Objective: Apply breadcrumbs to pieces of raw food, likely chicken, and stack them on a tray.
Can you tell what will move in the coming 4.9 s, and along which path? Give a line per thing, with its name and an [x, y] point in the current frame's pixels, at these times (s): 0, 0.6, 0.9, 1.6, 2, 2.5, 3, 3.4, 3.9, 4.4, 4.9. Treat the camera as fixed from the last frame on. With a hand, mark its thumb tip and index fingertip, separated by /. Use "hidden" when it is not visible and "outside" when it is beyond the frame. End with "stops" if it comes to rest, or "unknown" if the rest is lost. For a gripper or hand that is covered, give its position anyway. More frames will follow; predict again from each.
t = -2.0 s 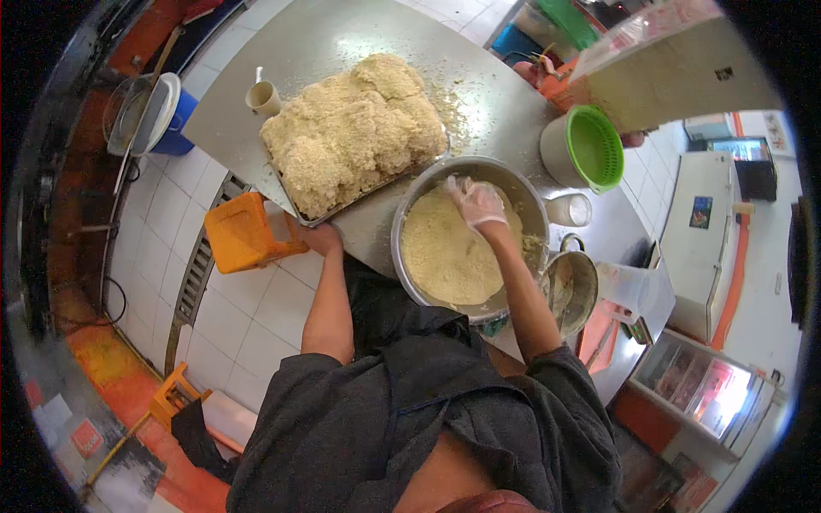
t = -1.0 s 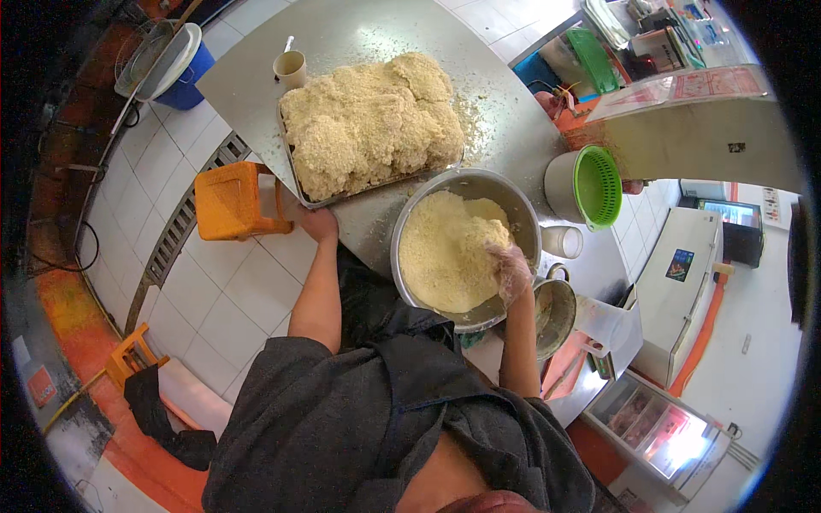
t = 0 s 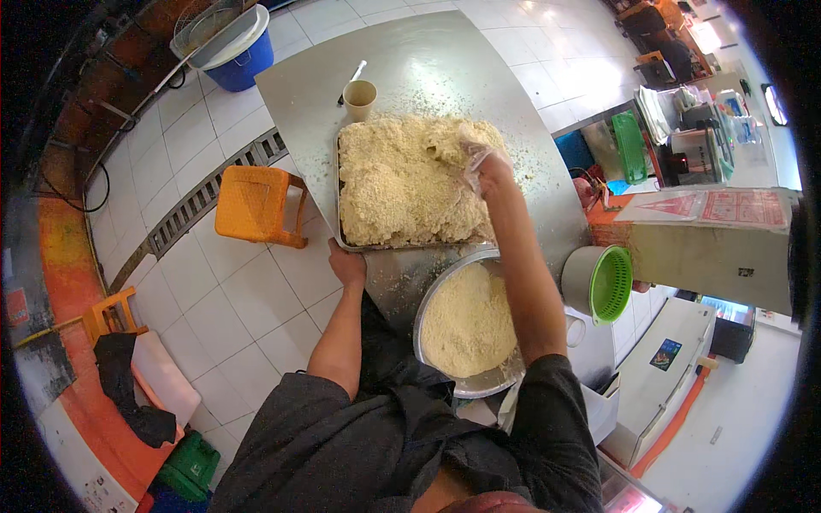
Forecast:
metal tongs: hidden hidden hidden [527, 398] [522, 434] [549, 423] [559, 433] [535, 404] [533, 405] [526, 407] [526, 407]
coated chicken piece: hidden hidden hidden hidden hidden [549, 390] [558, 390] [476, 312] [476, 312] [476, 312] hidden
left hand: [351, 242]/[343, 237] [355, 244]/[339, 238] [356, 241]/[337, 234] [343, 229]/[334, 216] [333, 214]/[321, 205] [326, 214]/[322, 215] [322, 227]/[316, 227] [320, 209]/[319, 211] [327, 222]/[324, 221] [335, 224]/[329, 218] [327, 221]/[319, 212]
right hand: [464, 135]/[458, 137] [448, 145]/[449, 122] [462, 142]/[470, 132] [501, 419]/[512, 416] [505, 450]/[504, 448] [520, 443]/[518, 441] [519, 459]/[522, 450] [504, 433]/[513, 417] [515, 397]/[525, 390] [419, 336]/[427, 331] [446, 327]/[462, 323]

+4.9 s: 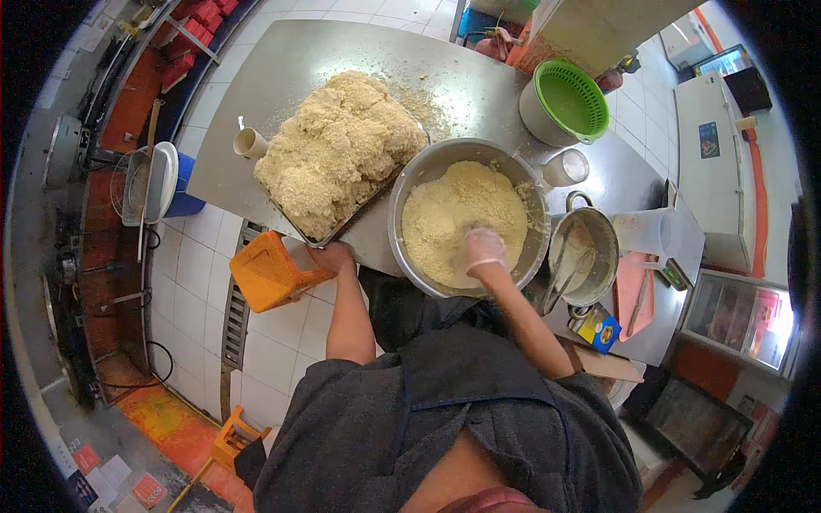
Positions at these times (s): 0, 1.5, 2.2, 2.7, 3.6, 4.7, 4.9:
coated chicken piece: hidden [475, 231] [449, 227] [457, 227] [471, 226] [310, 127] [325, 126]
left hand: [324, 241]/[313, 240] [328, 241]/[323, 241] [334, 238]/[324, 236] [327, 239]/[321, 240] [327, 237]/[322, 238] [345, 239]/[337, 240] [343, 242]/[338, 245]
right hand: [454, 250]/[469, 237] [469, 239]/[480, 232] [438, 228]/[459, 206] [467, 272]/[476, 249] [468, 242]/[473, 213] [307, 129]/[316, 126] [315, 125]/[325, 119]

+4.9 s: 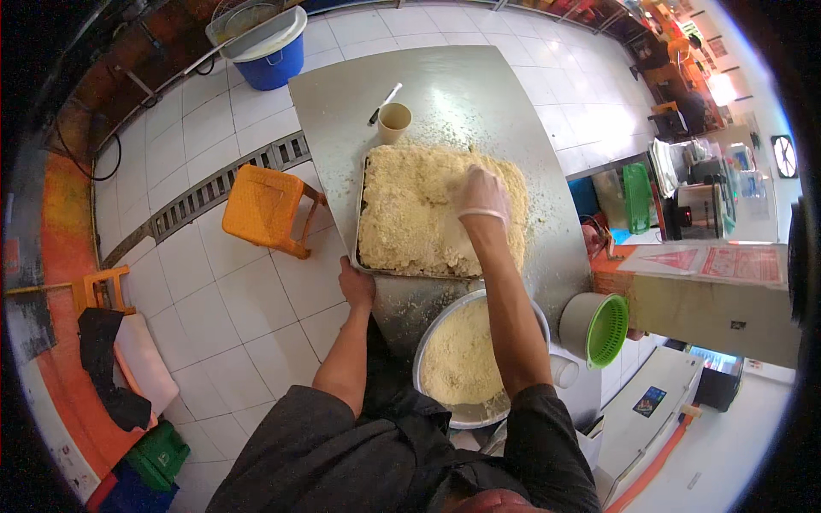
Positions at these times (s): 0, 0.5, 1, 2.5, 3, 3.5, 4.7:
metal tongs: hidden hidden hidden [531, 471] [526, 437] [522, 466] [525, 445]
coated chicken piece: [459, 186] [435, 158] hidden hidden hidden hidden hidden
coated chicken piece: hidden hidden hidden hidden [534, 415] [552, 450] [504, 354]
left hand: [356, 266]/[350, 263] [354, 271]/[346, 261] [342, 249]/[334, 239] [338, 238]/[330, 236] [344, 237]/[337, 238] [336, 244]/[339, 243] [338, 240]/[333, 233]
right hand: [456, 179]/[464, 180] [416, 158]/[434, 137] [568, 328]/[565, 329] [507, 479]/[509, 476] [507, 446]/[506, 445] [495, 475]/[492, 470] [492, 379]/[496, 380]

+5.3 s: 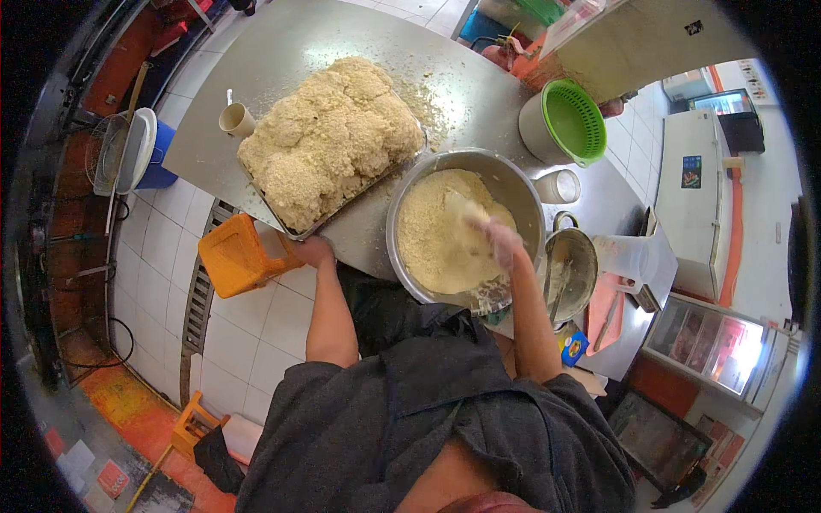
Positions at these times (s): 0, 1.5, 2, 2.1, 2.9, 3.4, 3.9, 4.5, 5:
coated chicken piece: [459, 209] [465, 221] [449, 237] [446, 240] [461, 245] [482, 232] [396, 137] [265, 117] [257, 128]
left hand: [306, 238]/[297, 236] [294, 239]/[280, 237] [296, 240]/[284, 238] [282, 244]/[271, 241] [286, 248]/[277, 245] [299, 233]/[290, 230] [310, 243]/[303, 239] stops
right hand: [466, 224]/[463, 229] [461, 239]/[460, 222] [450, 276]/[455, 262] [442, 249]/[448, 239] [452, 254]/[460, 232] [489, 250]/[489, 242] [401, 134]/[397, 131] [262, 132]/[269, 121] [243, 148]/[240, 122]

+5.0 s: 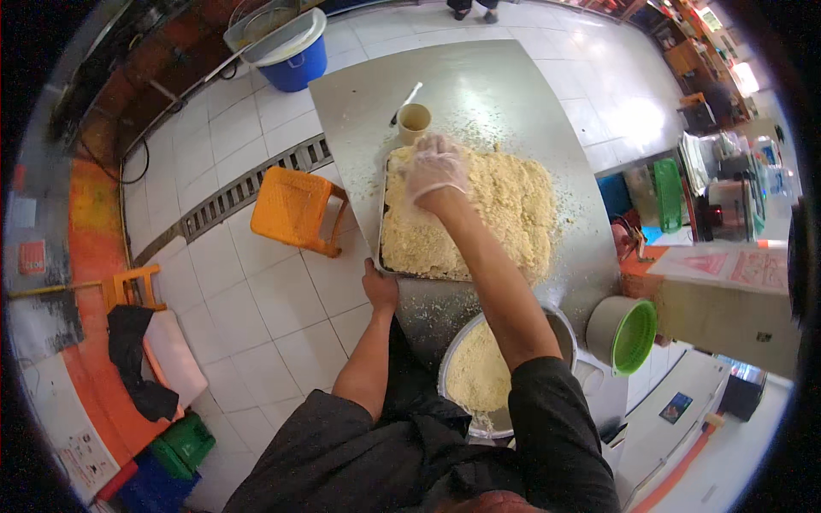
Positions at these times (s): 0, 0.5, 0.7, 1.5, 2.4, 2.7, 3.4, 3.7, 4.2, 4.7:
metal tongs: hidden hidden [535, 442] [536, 459] [530, 458] [548, 481] [532, 472] [539, 467] [539, 458] [539, 458]
coated chicken piece: hidden hidden hidden [521, 409] [523, 404] [547, 426] [501, 346] stops
left hand: [383, 271]/[374, 260] [377, 261]/[369, 251] [381, 260]/[377, 256] [359, 234]/[353, 232] [364, 232]/[356, 226] [361, 239]/[356, 236] [366, 243]/[357, 240] [369, 244]/[364, 240] [358, 241]/[352, 239] [369, 248]/[364, 240]
right hand: [405, 161]/[420, 135] [574, 372]/[574, 367] [522, 449]/[524, 457] [512, 474]/[514, 471] [504, 468]/[509, 459] [511, 497]/[517, 488] [500, 472]/[510, 463] [517, 475]/[521, 475] [449, 368]/[461, 368] [510, 322]/[515, 323]

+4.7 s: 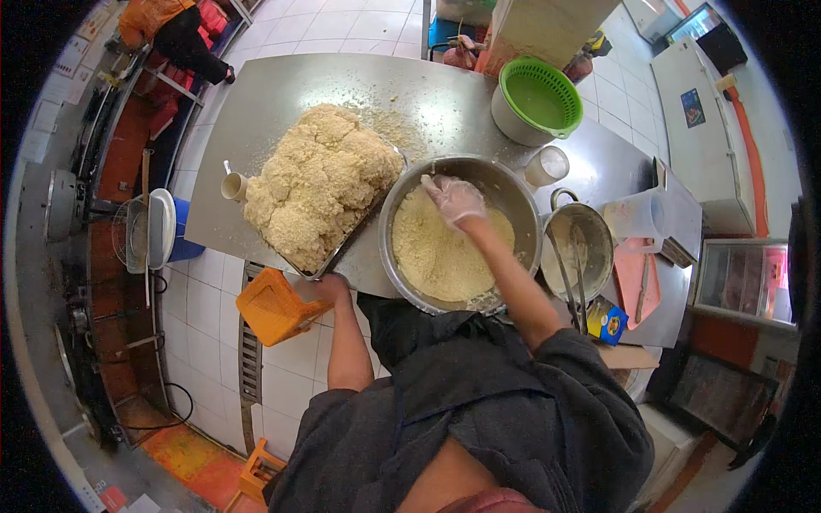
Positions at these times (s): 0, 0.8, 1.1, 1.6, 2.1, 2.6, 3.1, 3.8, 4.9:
coated chicken piece: [452, 226] [462, 227] [461, 232] [458, 240] [456, 247] [448, 232] [456, 236] [467, 240] hidden
right hand: [428, 204]/[444, 198] [463, 251]/[469, 231] [447, 287]/[462, 265] [428, 210]/[448, 193] [450, 257]/[451, 234] [454, 290]/[457, 264] [432, 224]/[441, 211] [477, 253]/[480, 239] [317, 148]/[322, 125]

